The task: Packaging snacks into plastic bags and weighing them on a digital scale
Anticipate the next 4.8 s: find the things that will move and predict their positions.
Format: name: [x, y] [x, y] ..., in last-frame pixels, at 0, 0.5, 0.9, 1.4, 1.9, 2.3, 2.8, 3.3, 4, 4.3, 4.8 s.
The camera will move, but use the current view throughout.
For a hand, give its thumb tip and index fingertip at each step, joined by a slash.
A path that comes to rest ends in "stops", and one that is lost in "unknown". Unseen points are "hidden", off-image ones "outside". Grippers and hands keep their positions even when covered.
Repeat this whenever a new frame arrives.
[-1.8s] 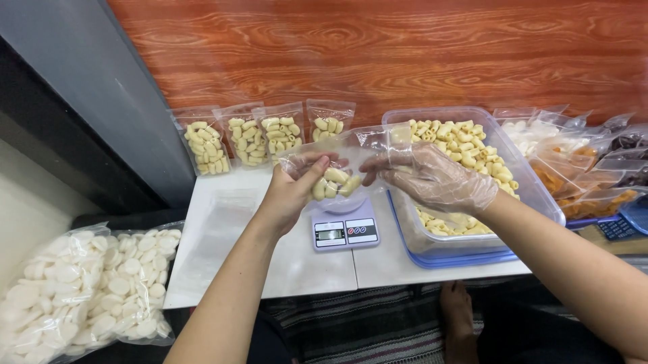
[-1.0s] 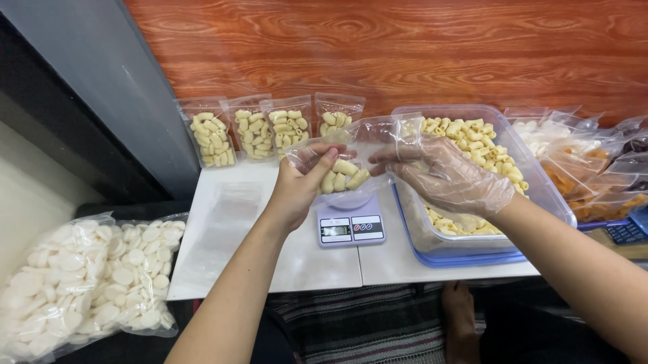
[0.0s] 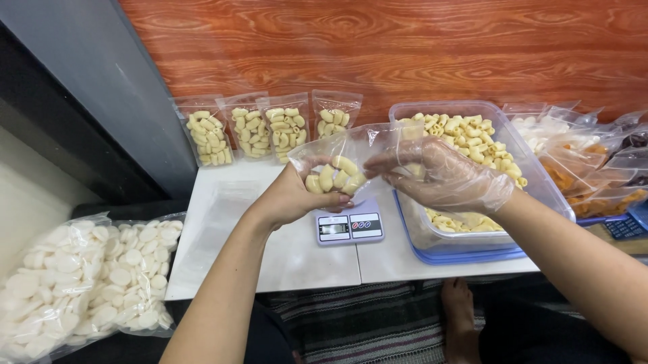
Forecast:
left hand: [349, 202]/[343, 170] [359, 192]/[348, 165] [362, 190]/[354, 163] [338, 193]/[339, 160] [349, 162]/[353, 157] [352, 170]/[341, 155] [344, 171]/[349, 149] [341, 167]/[345, 148] [351, 180]/[351, 161] [348, 199]/[344, 170] [356, 182]/[346, 165]
right hand: [387, 177]/[361, 166] [403, 195]/[360, 168] [382, 172]/[362, 170] [384, 158]/[373, 168] [386, 158]/[370, 153] [387, 166]/[370, 157] [391, 152]/[377, 142] [398, 176]/[370, 159] [401, 180]/[369, 163] [396, 180]/[367, 163] [385, 178]/[353, 163]

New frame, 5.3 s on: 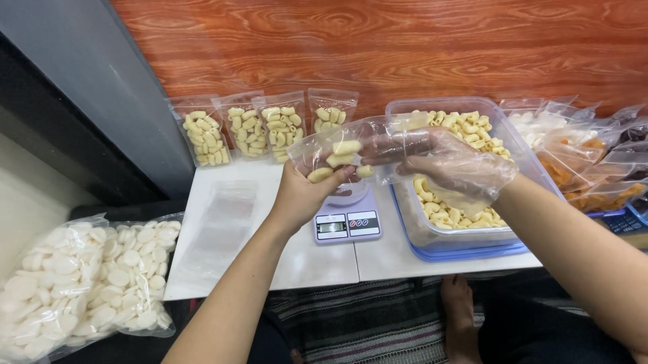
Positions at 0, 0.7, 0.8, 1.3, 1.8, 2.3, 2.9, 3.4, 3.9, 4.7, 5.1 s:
clear zip bag with snacks: [354, 152] [361, 165] [362, 162] [360, 153] [352, 151] [350, 155] [341, 141] [344, 142] [352, 148] [353, 152] [353, 156]
left hand: [355, 171]/[348, 157] [366, 189]/[359, 172] [367, 186]/[360, 170] [358, 169]/[340, 142] [347, 167]/[332, 142] [347, 163]/[338, 148] [329, 156]/[324, 141] [339, 166]/[337, 151] [346, 189]/[342, 151] [348, 190]/[349, 159] [344, 188]/[346, 161]
right hand: [390, 173]/[359, 148] [375, 183]/[349, 161] [374, 182]/[349, 161] [376, 172]/[350, 156] [360, 168]/[337, 157] [361, 154]/[344, 147] [387, 137]/[385, 136] [388, 145]/[381, 136] [386, 163]/[366, 159] [385, 160]/[369, 154] [392, 172]/[365, 164]

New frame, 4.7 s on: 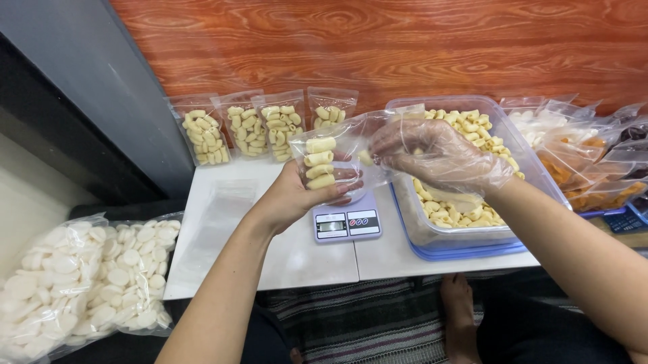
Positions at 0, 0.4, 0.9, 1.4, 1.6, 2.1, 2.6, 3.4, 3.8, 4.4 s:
clear zip bag with snacks: [352, 152] [352, 156] [349, 157] [347, 148] [345, 151] [347, 151] [349, 149] [345, 158] [349, 165] [351, 167]
left hand: [347, 190]/[349, 158] [344, 188]/[345, 160] [343, 185]/[342, 159] [345, 180]/[342, 155] [343, 178]/[338, 153] [351, 178]/[345, 154] [349, 162]/[349, 149] [329, 191]/[344, 172] [338, 194]/[357, 181] [336, 198]/[356, 179]
right hand: [384, 160]/[368, 153] [391, 171]/[364, 163] [386, 182]/[357, 174] [375, 186]/[349, 175] [378, 182]/[350, 167] [380, 189]/[343, 160] [380, 189]/[344, 166] [376, 194]/[344, 167] [367, 193]/[345, 168] [371, 190]/[350, 168]

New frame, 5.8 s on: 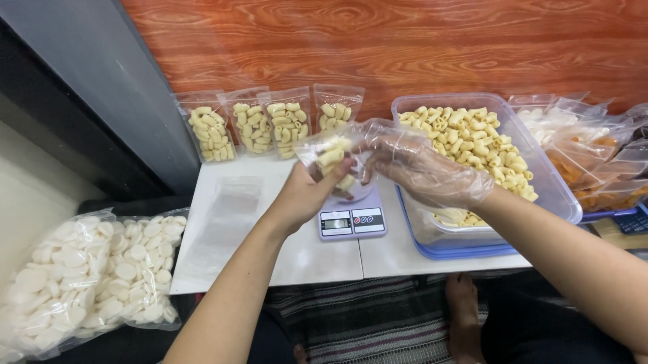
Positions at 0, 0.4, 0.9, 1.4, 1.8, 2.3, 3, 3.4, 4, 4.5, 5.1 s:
clear zip bag with snacks: [354, 156] [356, 150] [351, 155] [352, 154] [350, 158] [348, 159] [353, 167] [346, 154] [341, 164] [353, 150] [330, 124]
left hand: [357, 166]/[354, 148] [351, 158]/[338, 138] [334, 145]/[343, 145] [334, 140]/[339, 147] [335, 142]/[333, 155] [322, 134]/[330, 145] [339, 145]/[341, 149] [323, 129]/[332, 142] [330, 140]/[331, 144] [330, 136]/[333, 149] [297, 125]/[307, 141]
right hand: [372, 171]/[352, 159] [371, 163]/[347, 138] [388, 196]/[346, 157] [380, 192]/[349, 163] [378, 196]/[348, 164] [376, 173]/[355, 170] [374, 208]/[346, 177] [370, 190]/[344, 167] [373, 203]/[341, 176] [377, 163]/[370, 167] [447, 201]/[443, 171]

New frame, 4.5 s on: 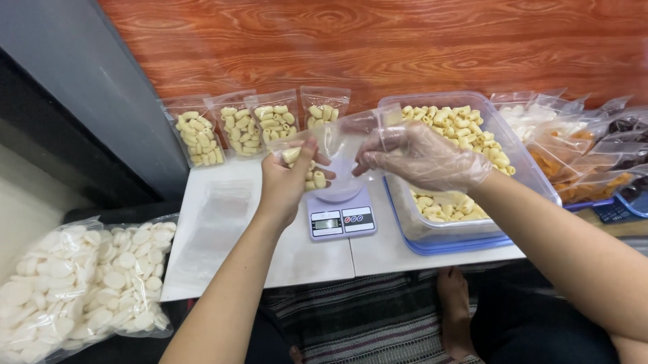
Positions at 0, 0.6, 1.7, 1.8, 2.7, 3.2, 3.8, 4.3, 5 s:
clear zip bag with snacks: [336, 151] [314, 126] [356, 152] [361, 153] [372, 157] [372, 152] [370, 153] [368, 152] [368, 147]
handful of pale tube snacks: hidden hidden [457, 110] [452, 115] [446, 114] [446, 121] [461, 145] [473, 112] hidden
left hand: [313, 138]/[318, 150] [280, 127]/[291, 143] [328, 143]/[334, 159] [334, 145]/[341, 162] [337, 148]/[349, 166] [333, 146]/[346, 164] stops
right hand: [360, 162]/[353, 167] [433, 197]/[428, 168] [448, 100]/[439, 104] [444, 104]/[430, 106] [413, 109]/[403, 103] [441, 97]/[415, 98] [441, 123]/[408, 132] [474, 86]/[448, 90] [427, 116]/[415, 92]

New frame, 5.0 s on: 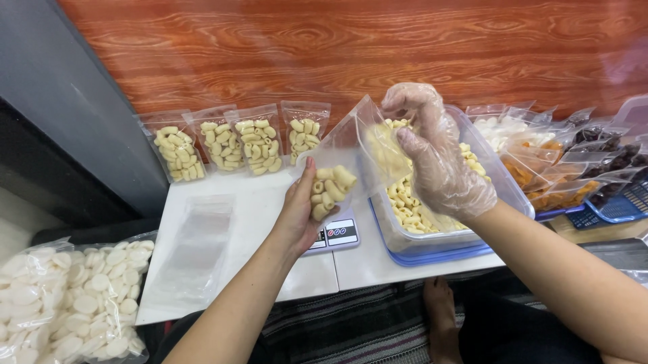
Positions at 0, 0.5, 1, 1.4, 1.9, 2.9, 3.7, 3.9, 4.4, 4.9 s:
clear zip bag with snacks: [346, 162] [338, 167] [329, 156] [337, 163] [333, 162] [328, 220] [320, 207] [314, 206] [317, 203] [315, 201]
left hand: [313, 157]/[327, 177] [333, 187]/[322, 165] [320, 174]/[310, 155] [341, 200]/[318, 158] [305, 164]/[310, 163] [336, 209]/[366, 200] [328, 187]/[337, 175] [317, 177]/[333, 171] [313, 172]/[333, 168] [311, 170]/[331, 164]
right hand: [396, 135]/[384, 112] [372, 170]/[370, 93] [367, 165]/[370, 93] [373, 164]/[381, 91] [374, 167]/[382, 89] [347, 193]/[338, 193] [388, 150]/[382, 153] [397, 207]/[398, 188] [406, 189]/[403, 181] [399, 204]/[396, 193]

